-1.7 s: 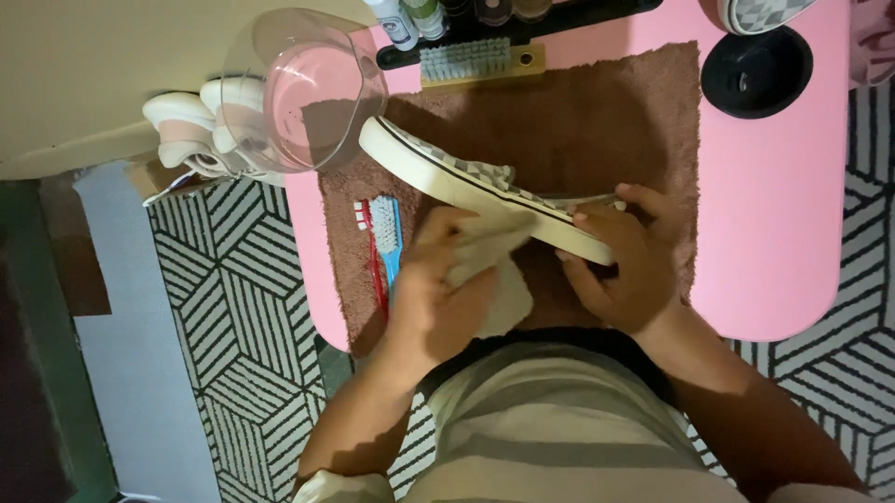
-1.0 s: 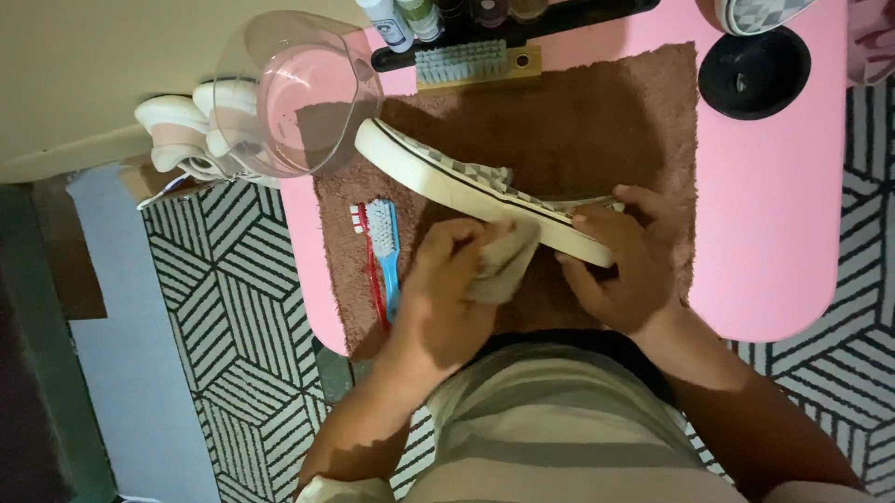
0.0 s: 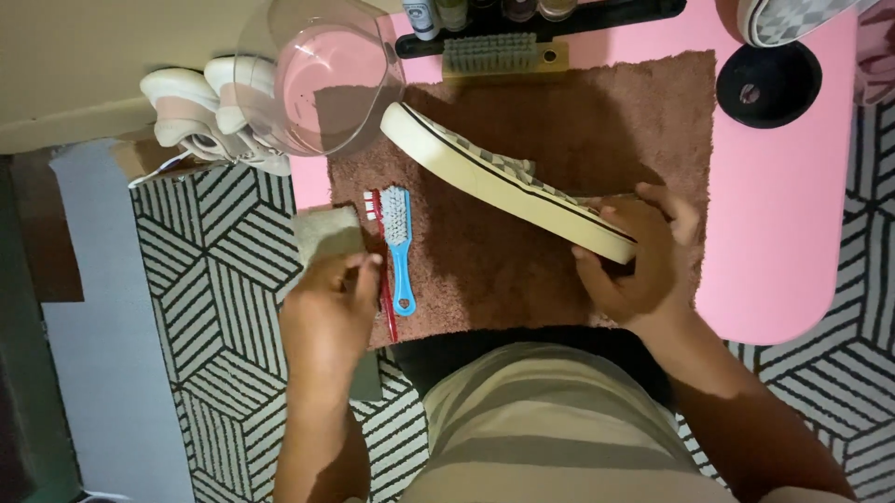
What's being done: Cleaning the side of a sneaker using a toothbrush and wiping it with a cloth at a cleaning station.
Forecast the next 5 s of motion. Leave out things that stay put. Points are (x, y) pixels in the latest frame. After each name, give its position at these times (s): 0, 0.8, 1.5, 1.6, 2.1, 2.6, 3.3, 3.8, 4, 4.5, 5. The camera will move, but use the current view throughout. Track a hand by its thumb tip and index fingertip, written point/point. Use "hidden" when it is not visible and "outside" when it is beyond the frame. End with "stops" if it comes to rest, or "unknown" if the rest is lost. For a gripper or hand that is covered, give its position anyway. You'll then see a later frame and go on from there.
folded grey cloth: (330, 245) (340, 263) stops
red toothbrush: (385, 261) (337, 242) (273, 125) (273, 122) (277, 116) (268, 155) (494, 273) (483, 256) (520, 276) (488, 247) (529, 271)
left hand: (386, 266)/(370, 268) (327, 278)/(331, 264) (255, 153)/(263, 135) (253, 142)/(265, 130) (254, 137)/(269, 143) (248, 182)/(254, 167) (482, 285)/(482, 273) (474, 273)/(477, 266) (503, 291)/(505, 285) (474, 270)/(481, 262) (511, 284)/(515, 279)
right hand: (572, 242)/(605, 213) (576, 245)/(610, 218) (589, 251)/(619, 220) (591, 253)/(616, 220) (590, 249)/(620, 218) (579, 256)/(620, 224) (580, 255)/(606, 223) (578, 258)/(603, 228) (578, 260)/(601, 230) stops

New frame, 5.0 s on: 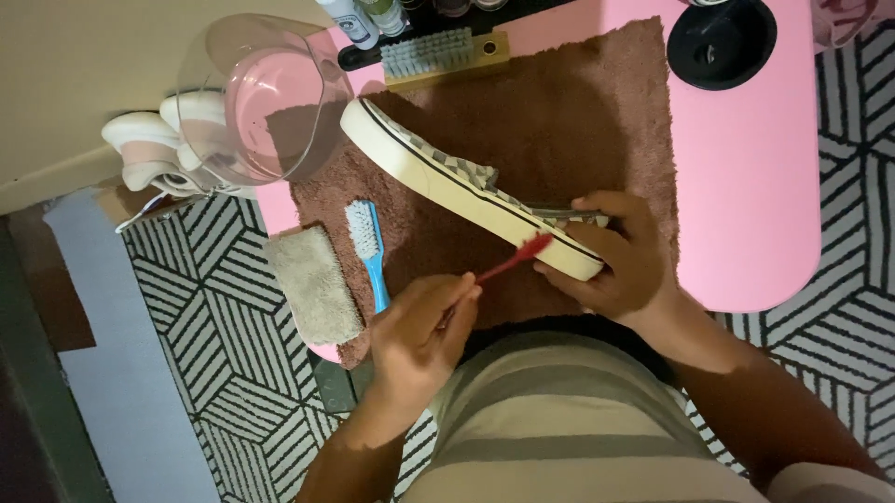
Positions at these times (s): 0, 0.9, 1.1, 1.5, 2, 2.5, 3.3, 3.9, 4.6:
red toothbrush: (489, 274) (447, 257) (490, 284) (486, 288) (452, 268) (480, 267) (507, 285) (512, 292) (521, 297)
left hand: (475, 289)/(477, 284) (437, 273)/(442, 268) (477, 293)/(478, 286) (477, 294)/(478, 290) (435, 288)/(439, 281) (470, 286)/(469, 279) (487, 297)/(487, 294) (495, 300)/(491, 302) (503, 305)/(499, 311)

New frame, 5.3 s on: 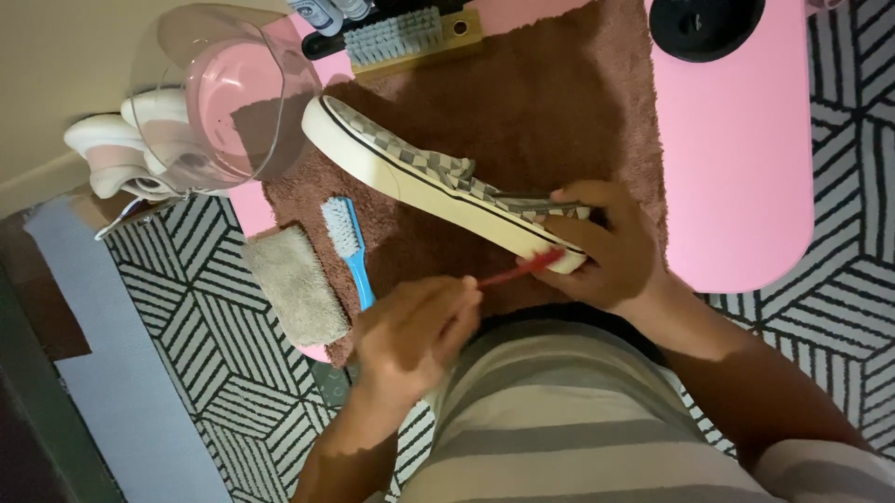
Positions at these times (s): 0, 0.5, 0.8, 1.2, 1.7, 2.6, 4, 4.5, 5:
red toothbrush: (494, 281) (496, 283) (477, 274) (483, 292) (423, 265) (415, 256) (460, 264) (497, 289) (497, 279)
left hand: (472, 302)/(470, 301) (475, 305)/(471, 304) (467, 298)/(465, 298) (463, 297)/(461, 302) (409, 284)/(412, 278) (401, 275)/(404, 274) (444, 284)/(442, 282) (481, 299)/(477, 298) (481, 298)/(474, 297)

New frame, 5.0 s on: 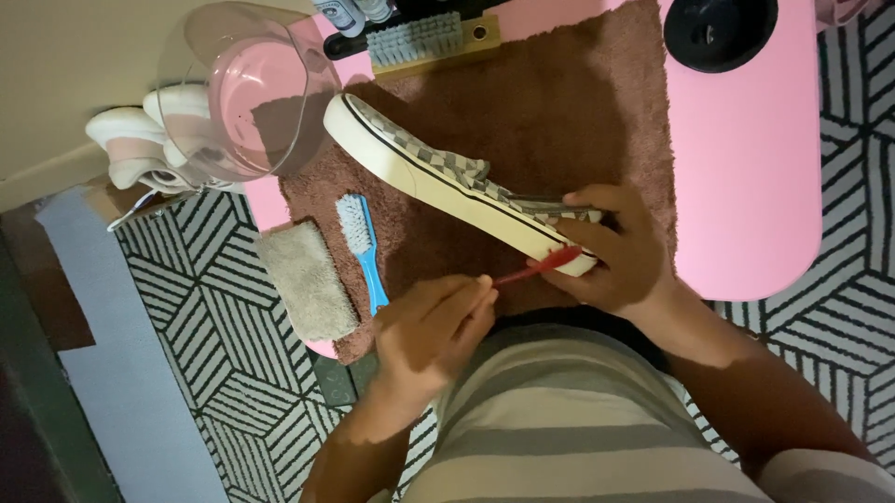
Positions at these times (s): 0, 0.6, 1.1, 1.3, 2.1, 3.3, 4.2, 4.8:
red toothbrush: (509, 278) (520, 293) (505, 287) (459, 266) (441, 263) (463, 257) (456, 254) (501, 281)
left hand: (493, 296)/(486, 295) (499, 304)/(495, 304) (493, 301)/(488, 299) (449, 282)/(448, 276) (434, 280)/(432, 276) (451, 276)/(451, 269) (440, 271)/(443, 263) (482, 294)/(477, 295)

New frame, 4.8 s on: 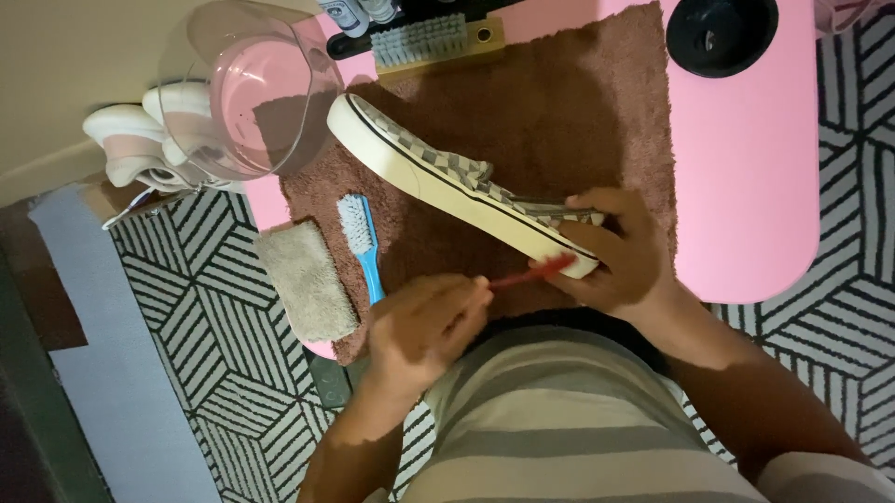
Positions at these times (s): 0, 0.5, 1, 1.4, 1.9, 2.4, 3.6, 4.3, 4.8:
red toothbrush: (503, 282) (504, 275) (534, 292) (540, 294) (533, 298) (451, 262) (456, 253) stops
left hand: (484, 295)/(480, 295) (484, 297)/(478, 291) (515, 306)/(510, 306) (530, 323)/(516, 302) (513, 307)/(509, 306) (433, 284)/(437, 276) (439, 274)/(439, 268) stops

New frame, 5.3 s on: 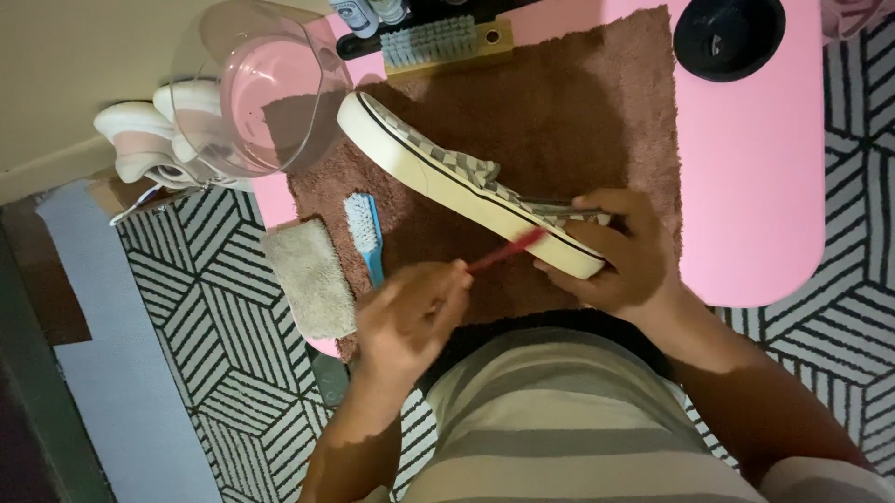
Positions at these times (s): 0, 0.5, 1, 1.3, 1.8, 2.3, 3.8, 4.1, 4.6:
folded grey cloth: (309, 279) (309, 279) (309, 279) (309, 279) (309, 279) (309, 279) (302, 285) (292, 286) (313, 280)
red toothbrush: (481, 263) (480, 258) (514, 284) (515, 284) (510, 284) (402, 266) (355, 266) stops
left hand: (465, 279)/(469, 275) (465, 277)/(467, 269) (495, 294)/(493, 287) (497, 297)/(493, 296) (492, 296)/(490, 296) (394, 290)/(392, 270) (332, 282)/(283, 276) (298, 281)/(282, 274) (334, 270)/(299, 266)

